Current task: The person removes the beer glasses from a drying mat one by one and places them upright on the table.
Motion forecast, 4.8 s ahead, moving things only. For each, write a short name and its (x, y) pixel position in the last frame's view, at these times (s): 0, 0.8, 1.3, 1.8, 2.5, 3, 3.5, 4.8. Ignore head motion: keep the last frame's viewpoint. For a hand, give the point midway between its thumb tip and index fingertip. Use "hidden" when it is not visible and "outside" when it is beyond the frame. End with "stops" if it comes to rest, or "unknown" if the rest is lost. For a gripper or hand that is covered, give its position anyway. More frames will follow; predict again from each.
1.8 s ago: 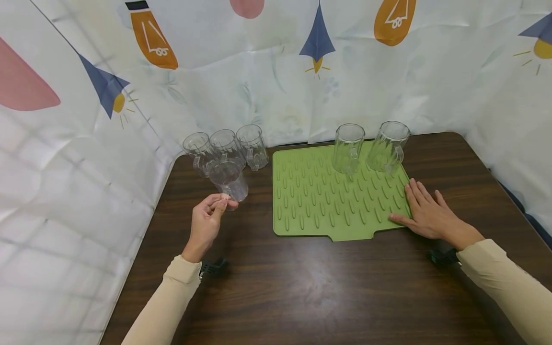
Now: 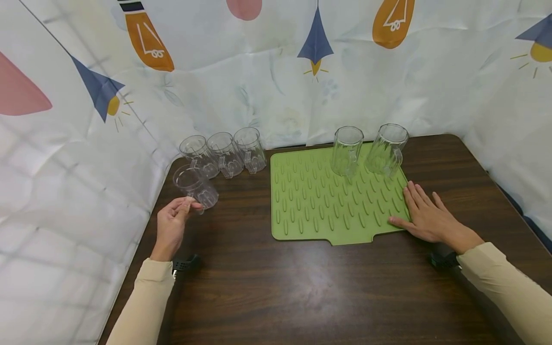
left hand: (182, 202) (175, 198) (169, 198) (148, 191) (173, 167) (224, 157) (269, 158) (330, 163)

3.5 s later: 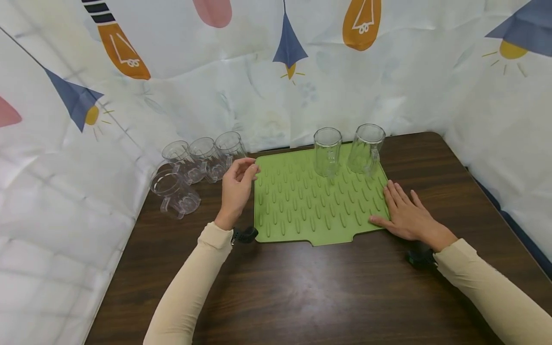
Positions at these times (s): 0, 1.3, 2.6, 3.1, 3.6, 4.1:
left hand: (246, 162) (308, 164) (329, 163) (330, 164) (325, 166) (320, 169)

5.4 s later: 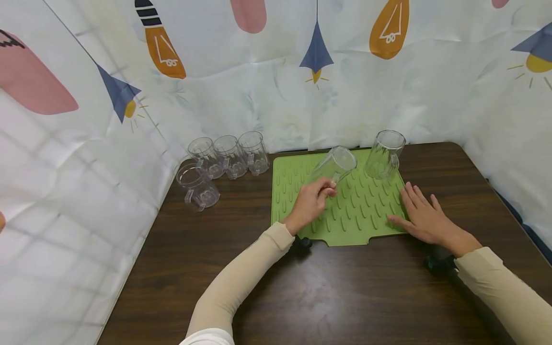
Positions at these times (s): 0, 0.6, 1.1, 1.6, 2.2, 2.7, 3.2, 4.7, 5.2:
clear glass beer mug: (334, 167) (326, 168) (324, 165) (323, 167) (324, 170) (321, 173) (319, 175) (326, 164) (328, 158)
left hand: (328, 189) (318, 191) (313, 192) (311, 194) (313, 198) (314, 199) (316, 202) (312, 188) (293, 177)
right hand: (390, 203) (397, 183) (393, 171) (368, 166) (344, 168) (336, 170) (334, 173) (341, 163) (344, 158)

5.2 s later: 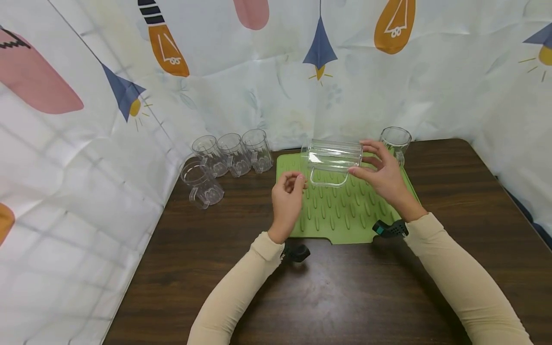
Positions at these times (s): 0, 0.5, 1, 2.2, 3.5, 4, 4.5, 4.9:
clear glass beer mug: (332, 156) (331, 156) (330, 157) (330, 159) (311, 154) (296, 153) (271, 161) (260, 168)
left hand: (296, 176) (295, 177) (298, 176) (299, 175) (285, 167) (274, 167) (259, 174) (248, 180)
right hand: (348, 156) (347, 155) (345, 157) (346, 157) (362, 159) (369, 170) (386, 182) (396, 190)

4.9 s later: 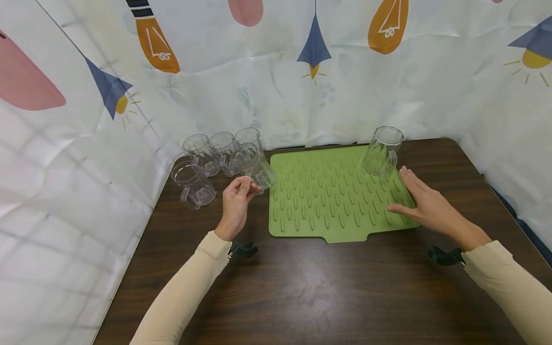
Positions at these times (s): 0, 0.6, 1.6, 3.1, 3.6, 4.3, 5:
clear glass beer mug: (254, 168) (244, 174) (225, 184) stops
left hand: (242, 180) (232, 186) (215, 197) (203, 196) (193, 197) (196, 178) (256, 163)
right hand: (390, 189) (391, 200) (392, 206) unknown

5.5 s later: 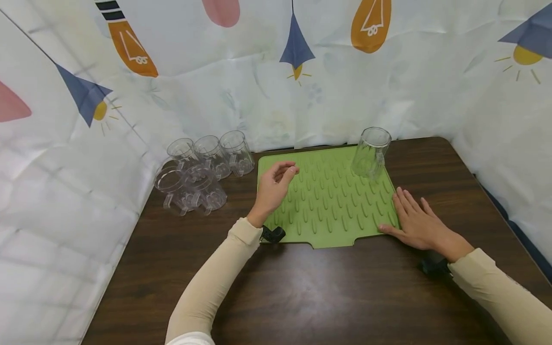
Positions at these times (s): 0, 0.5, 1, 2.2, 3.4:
left hand: (287, 165) (332, 169) (358, 165) (379, 164) (368, 162)

